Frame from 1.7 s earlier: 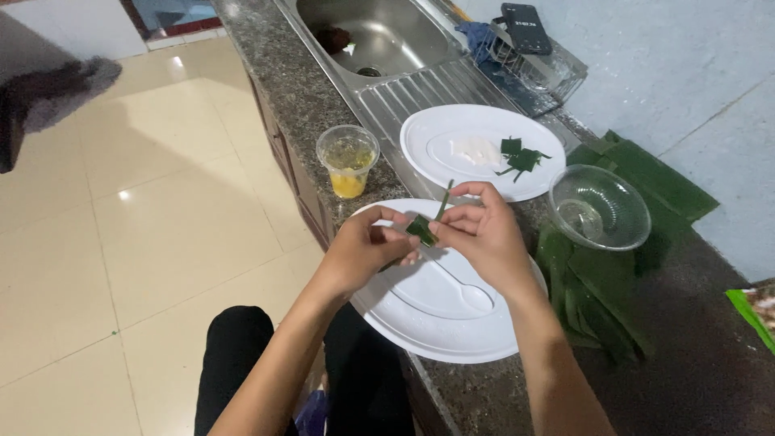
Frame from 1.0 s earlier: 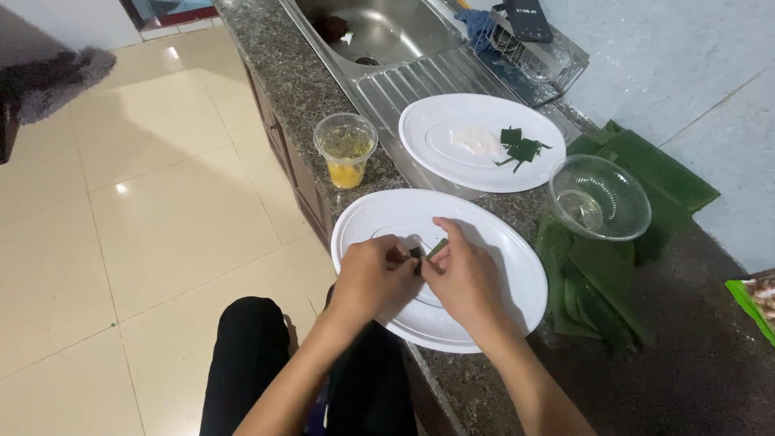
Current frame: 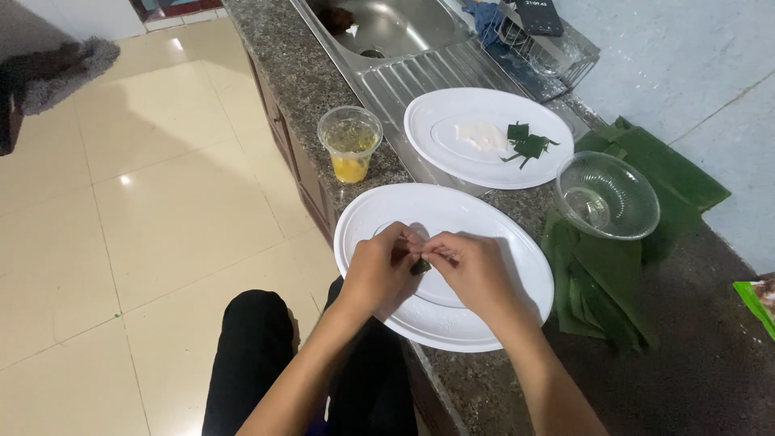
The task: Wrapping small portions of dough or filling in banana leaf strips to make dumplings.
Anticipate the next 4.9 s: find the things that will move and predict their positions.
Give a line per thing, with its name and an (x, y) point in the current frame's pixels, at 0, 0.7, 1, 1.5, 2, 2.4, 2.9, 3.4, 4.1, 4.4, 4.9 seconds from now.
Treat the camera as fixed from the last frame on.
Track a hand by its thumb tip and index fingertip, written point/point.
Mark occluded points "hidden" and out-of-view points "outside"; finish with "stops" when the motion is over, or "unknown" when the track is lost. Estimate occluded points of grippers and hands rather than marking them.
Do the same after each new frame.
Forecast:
left hand: (415, 259)/(416, 248) (414, 256)/(415, 253) (415, 255)/(417, 253) (416, 259)/(415, 254) (410, 272)/(413, 266) (403, 272)/(412, 268) (395, 270)/(405, 266) (394, 263)/(398, 264) (394, 269)/(396, 268) (396, 268)/(407, 264) (396, 272)/(404, 265)
right hand: (434, 257)/(426, 252) (430, 263)/(425, 255) (428, 269)/(420, 265) (423, 262)/(427, 248) (422, 257)/(417, 251) (434, 257)/(418, 252) (429, 258)/(424, 255) (440, 260)/(434, 260) (441, 267)/(430, 264) stops

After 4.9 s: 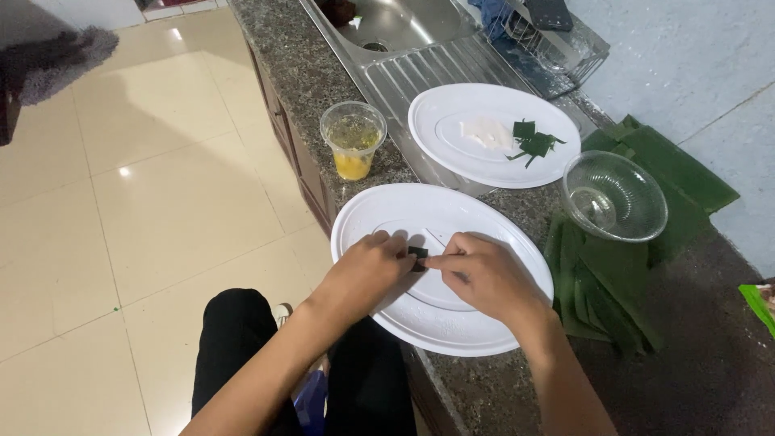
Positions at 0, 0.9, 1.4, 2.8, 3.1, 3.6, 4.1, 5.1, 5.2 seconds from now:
small banana leaf packet with tie strip: (418, 258) (418, 259) (417, 259) (425, 256) (424, 258) (425, 248) (431, 243) (438, 236) (440, 234)
left hand: (399, 270)/(408, 263) (409, 271)/(414, 260) (414, 267)/(410, 250) (425, 260)/(419, 232) (422, 264)/(421, 235) (427, 258)/(419, 227) (429, 262)/(424, 229) (437, 244)/(425, 216) (437, 244)/(425, 216)
right hand: (447, 268)/(431, 267) (447, 267)/(436, 267) (446, 266)/(437, 267) (460, 253)/(446, 248) (458, 255)/(447, 245) (445, 254)/(438, 252) (450, 247)/(443, 247) (451, 246)/(449, 239) (454, 242)/(447, 240)

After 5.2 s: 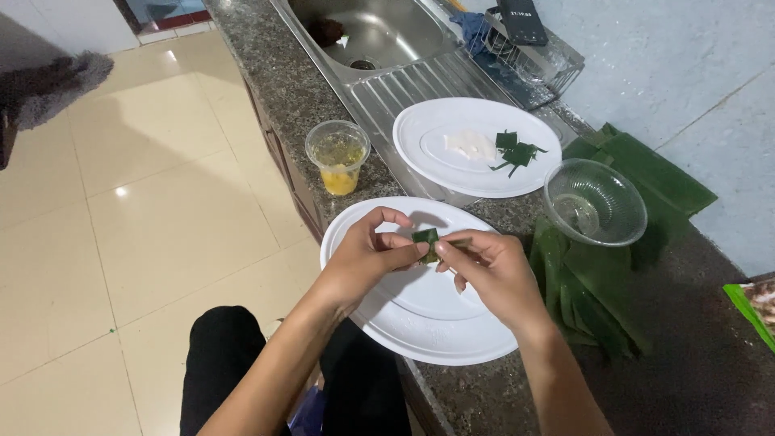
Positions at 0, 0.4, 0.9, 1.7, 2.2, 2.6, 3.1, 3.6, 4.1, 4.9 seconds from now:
small banana leaf packet with tie strip: (426, 243) (427, 243) (425, 246) (434, 244) (489, 202) (540, 118) hidden hidden hidden (525, 139)
left hand: (422, 253)/(411, 226) (423, 252)/(426, 226) (418, 254)/(423, 231) (433, 253)/(418, 223) (428, 244)/(419, 219) (422, 267)/(431, 246) (428, 269)/(434, 249) (419, 274)/(428, 249) (416, 276)/(420, 256) (435, 370)/(439, 313)
right hand: (440, 251)/(433, 249) (428, 270)/(431, 227) (425, 278)/(427, 241) (442, 251)/(441, 245) (498, 200)/(500, 199) (548, 121)/(557, 124) (529, 133)/(532, 136) (529, 144)/(534, 147) (532, 152)/(532, 139) (571, 285)/(593, 262)

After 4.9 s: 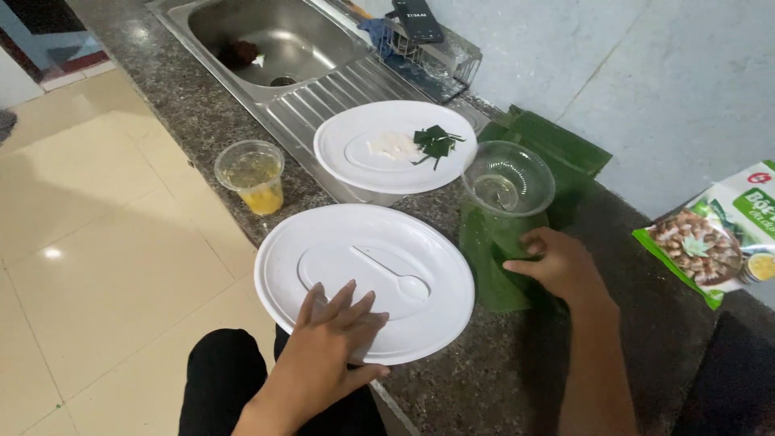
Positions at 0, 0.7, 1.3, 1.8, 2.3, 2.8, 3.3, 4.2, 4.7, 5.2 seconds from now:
rectangular banana leaf piece: (523, 257) (534, 265) (532, 267) (557, 264) (621, 229) (390, 240) (386, 237) (381, 202) (392, 262) (380, 274)
left hand: (384, 376)/(384, 319) (366, 394)/(378, 348) (381, 373)/(400, 326) (381, 355)/(393, 309) (379, 328)/(389, 287) (392, 216)/(388, 212) (373, 238)/(378, 246) (348, 225)/(341, 205) (379, 224)/(367, 206) (373, 221)/(375, 215)
right hand: (509, 271)/(527, 246) (528, 262)/(551, 254) (526, 265)/(550, 252) (571, 267)/(583, 255) (659, 228)/(669, 227) (403, 218)/(403, 201) (409, 197)/(407, 196) (431, 186)/(442, 177) (395, 219)/(392, 208) (396, 220)/(390, 213)

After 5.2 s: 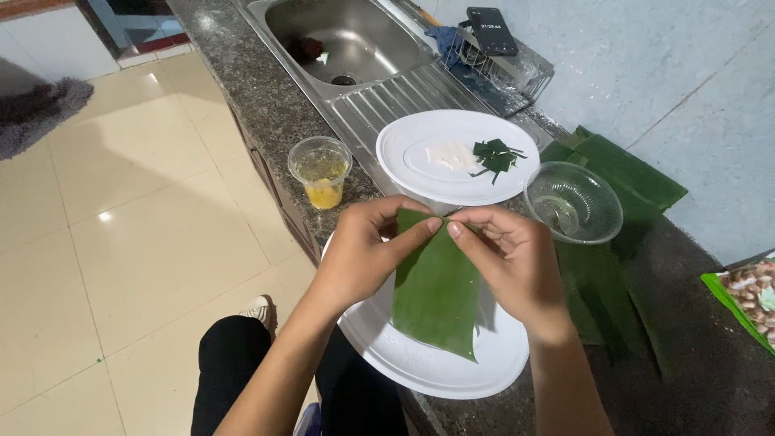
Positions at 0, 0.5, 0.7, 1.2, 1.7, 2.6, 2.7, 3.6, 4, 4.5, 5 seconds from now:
rectangular banana leaf piece: (436, 283) (433, 279) (431, 276) (429, 288) (432, 280) (434, 278) (432, 276) (432, 250) (441, 242) (386, 222) (379, 221)
narrow banana leaf half: hidden hidden hidden hidden hidden hidden hidden hidden hidden (485, 214) (604, 288)
left hand: (433, 229)/(435, 224) (429, 229)/(433, 227) (421, 222)/(427, 226) (432, 237)/(434, 232) (435, 238)/(437, 233) (443, 244)/(448, 240) (440, 240)/(444, 234) (417, 209)/(415, 204) (424, 234)/(422, 223) (405, 237)/(401, 222) (368, 208)/(379, 231)
right hand: (454, 230)/(447, 222) (457, 232)/(448, 225) (457, 230)/(450, 222) (448, 235)/(441, 226) (450, 235)/(450, 229) (451, 240)/(446, 237) (451, 235)/(444, 230) (449, 229)/(441, 233) (460, 215)/(453, 217) (492, 188)/(485, 198) (627, 290)/(639, 294)

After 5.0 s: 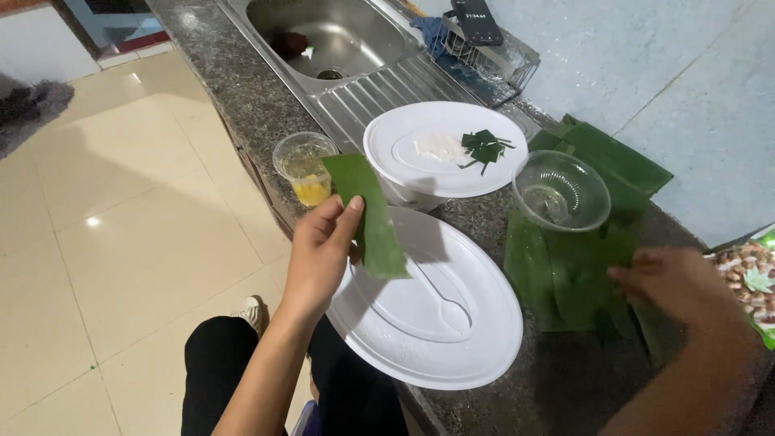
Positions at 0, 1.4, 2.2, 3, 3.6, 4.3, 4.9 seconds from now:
rectangular banana leaf piece: (368, 216) (416, 249) (415, 240) (417, 244) (422, 244) (435, 246) (442, 241)
narrow banana leaf half: (596, 276) (584, 295) stops
left hand: (357, 203)/(369, 226) (410, 236)/(406, 207) (408, 247)/(412, 232) (412, 255)/(416, 244) (415, 261)/(410, 228) (433, 258)/(427, 225) (444, 245)/(438, 211)
right hand: (618, 277)/(630, 281) (438, 227)/(425, 226) (447, 224)/(426, 222) (433, 229)/(434, 215) (427, 228)/(428, 208) (432, 228)/(435, 217) (442, 228)/(443, 211)

